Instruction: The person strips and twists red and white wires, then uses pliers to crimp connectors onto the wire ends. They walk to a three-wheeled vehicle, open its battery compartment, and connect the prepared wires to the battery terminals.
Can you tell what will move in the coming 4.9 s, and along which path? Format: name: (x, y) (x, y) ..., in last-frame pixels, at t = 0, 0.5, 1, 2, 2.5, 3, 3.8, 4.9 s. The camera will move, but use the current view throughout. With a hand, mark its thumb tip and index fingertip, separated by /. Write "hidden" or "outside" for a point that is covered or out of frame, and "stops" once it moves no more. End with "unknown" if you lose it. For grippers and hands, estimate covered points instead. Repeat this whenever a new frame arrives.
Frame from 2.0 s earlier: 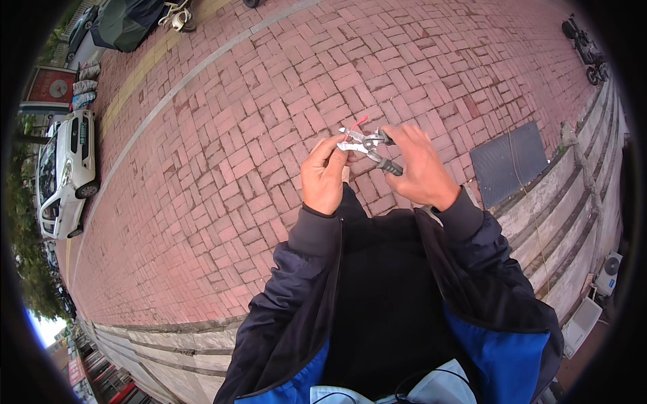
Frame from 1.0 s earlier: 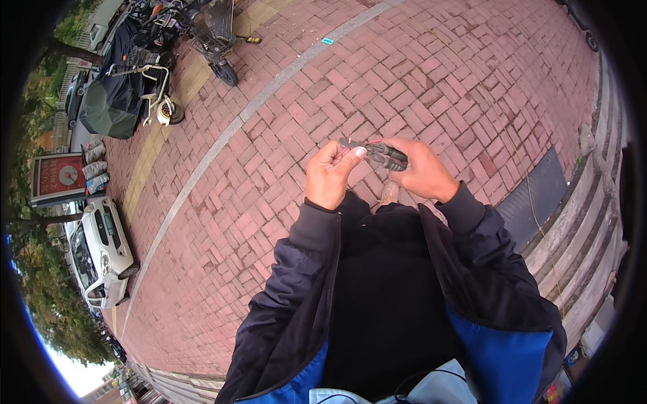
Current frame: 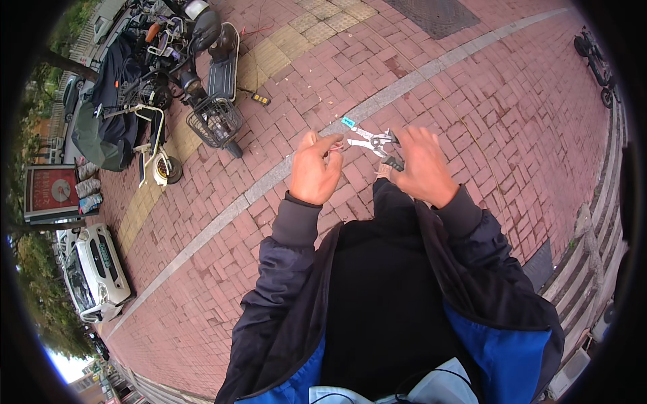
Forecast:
wire stripper pliers: (376, 144) (335, 22) outside outside outside outside outside outside
short red wire with connector: (337, 146) (316, 19) outside outside outside outside hidden hidden
left hand: (333, 155)/(340, 140) (307, 23)/(314, 23) outside outside outside outside outside outside
right hand: (400, 166)/(397, 131) (349, 34)/(346, 15) outside outside outside outside outside outside

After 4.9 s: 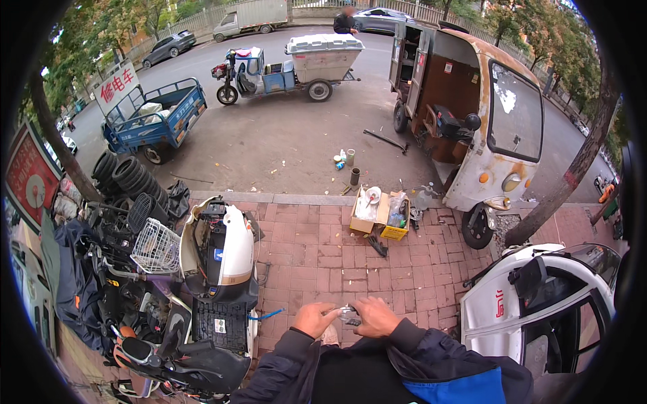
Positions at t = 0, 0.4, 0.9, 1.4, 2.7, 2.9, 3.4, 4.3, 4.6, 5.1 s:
wire stripper pliers: (350, 315) (322, 229) (297, 169) (315, 119) (308, 71) (303, 73) (295, 75) (276, 62) (277, 59) (300, 39)
short red wire with connector: hidden (293, 233) (280, 172) (266, 117) (295, 79) (296, 79) (286, 73) (272, 62) (272, 60) (268, 56)
left hand: (336, 310)/(331, 305) (298, 230)/(293, 234) (283, 169)/(278, 177) (265, 114)/(266, 117) (292, 78)/(293, 78) (292, 79)/(294, 80) (285, 74)/(286, 74) (272, 63)/(272, 63) (272, 60)/(272, 61) (263, 55)/(264, 56)
right hand: (357, 325)/(355, 308) (334, 238)/(330, 224) (307, 173)/(304, 164) (316, 122)/(317, 114) (304, 76)/(305, 75) (300, 75)/(301, 75) (297, 75)/(296, 74) (280, 62)/(279, 61) (280, 59)/(279, 58) (299, 41)/(304, 38)

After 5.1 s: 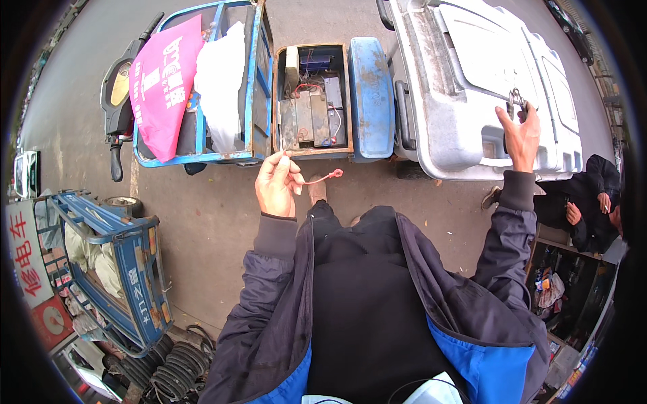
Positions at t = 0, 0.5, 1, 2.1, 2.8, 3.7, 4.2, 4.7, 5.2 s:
wire stripper pliers: (517, 106) (499, 101) (502, 107) hidden hidden hidden hidden hidden hidden
short red wire with connector: (314, 181) (315, 129) (328, 103) (332, 106) (332, 109) (331, 106) (327, 119) (304, 124) (303, 116)
left hand: (282, 157)/(288, 153) (287, 110)/(291, 110) (315, 79)/(318, 79) (330, 94)/(330, 95) (329, 93)/(329, 94) (328, 93)/(328, 94) (324, 106)/(325, 108) (327, 131)/(328, 133) (324, 120)/(326, 125)
right hand: (499, 109)/(523, 101) (497, 99)/(518, 101) (348, 122)/(357, 107) (334, 122)/(330, 125) (334, 122)/(332, 125) (333, 122)/(331, 125) (331, 133)/(329, 134) (328, 133)/(327, 134) (329, 126)/(326, 126)

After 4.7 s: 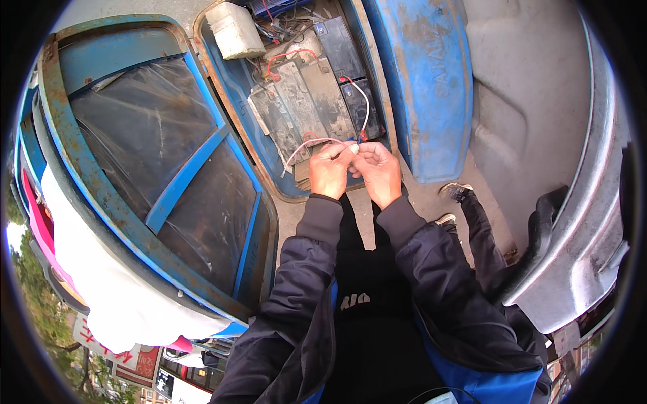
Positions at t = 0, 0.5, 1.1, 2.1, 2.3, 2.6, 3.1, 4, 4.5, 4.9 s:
short red wire with connector: (308, 142) (301, 136) (310, 143) (298, 123) (296, 115) (301, 86) (317, 56) (317, 67) (311, 72) (316, 83)
left hand: (353, 149)/(353, 146) (343, 137)/(348, 140) (356, 146)/(356, 147) (333, 122)/(339, 122) (330, 116)/(333, 116) (330, 106)/(327, 103) (334, 89)/(333, 87) (335, 92)/(329, 96) (335, 94)/(332, 100) (340, 103)/(338, 108)
right hand: (355, 153)/(353, 151) (355, 146)/(349, 141) (361, 147)/(359, 145) (359, 134)/(353, 129) (354, 125)/(350, 123) (348, 94)/(351, 104) (347, 94)/(356, 101) (348, 99)/(354, 98) (346, 101)/(349, 97) (341, 113)/(343, 112)

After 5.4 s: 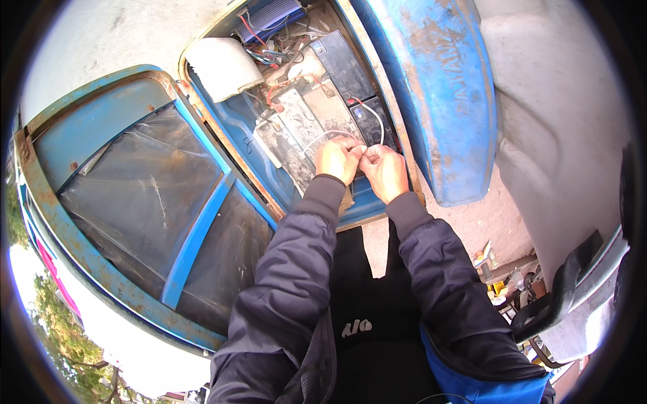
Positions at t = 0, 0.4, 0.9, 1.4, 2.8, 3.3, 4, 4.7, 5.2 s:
short red wire with connector: (328, 132) (322, 152) (347, 238) (362, 341) (545, 352) (565, 313) (460, 357) (410, 389) (574, 357)
left hand: (359, 148)/(357, 145) (366, 164)/(366, 163) (399, 247)/(394, 239) (412, 323)/(416, 315) (528, 350)/(529, 344) (543, 332)/(543, 329) (490, 348)/(490, 345) (440, 377)/(440, 375) (569, 338)/(569, 335)
right hand: (363, 157)/(367, 157) (374, 175)/(378, 171) (406, 259)/(414, 252) (427, 348)/(436, 335) (520, 358)/(523, 352) (529, 326)/(529, 324) (556, 302)/(557, 297) (450, 375)/(449, 371) (551, 298)/(553, 291)

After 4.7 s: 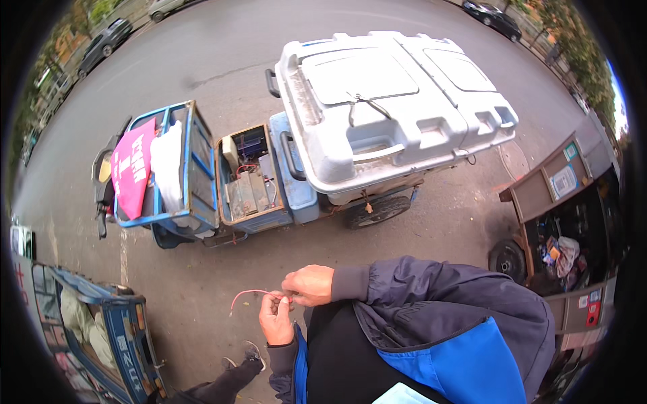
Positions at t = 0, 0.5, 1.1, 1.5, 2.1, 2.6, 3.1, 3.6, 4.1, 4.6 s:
short red wire with connector: (250, 291) (379, 165) (514, 210) (537, 211) (528, 225) (531, 225) (485, 241) (380, 331) (266, 318) (199, 239)
cordless impact driver: hidden hidden hidden hidden (557, 287) (581, 271) (549, 245) (471, 271) (363, 263) (285, 227)
left hand: (287, 297)/(286, 295) (396, 192)/(395, 193) (509, 230)/(508, 230) (534, 228)/(532, 228) (531, 242)/(530, 242) (533, 242)/(532, 242) (497, 246)/(494, 244) (404, 311)/(399, 306) (287, 298)/(285, 294) (223, 231)/(225, 229)
right hand: (299, 299)/(296, 291) (439, 266)/(439, 263) (493, 279)/(492, 280) (533, 283)/(533, 285) (556, 286)/(556, 289) (577, 268)/(576, 271) (544, 253)/(540, 248) (474, 287)/(464, 280) (374, 277)/(366, 274) (289, 248)/(281, 238)

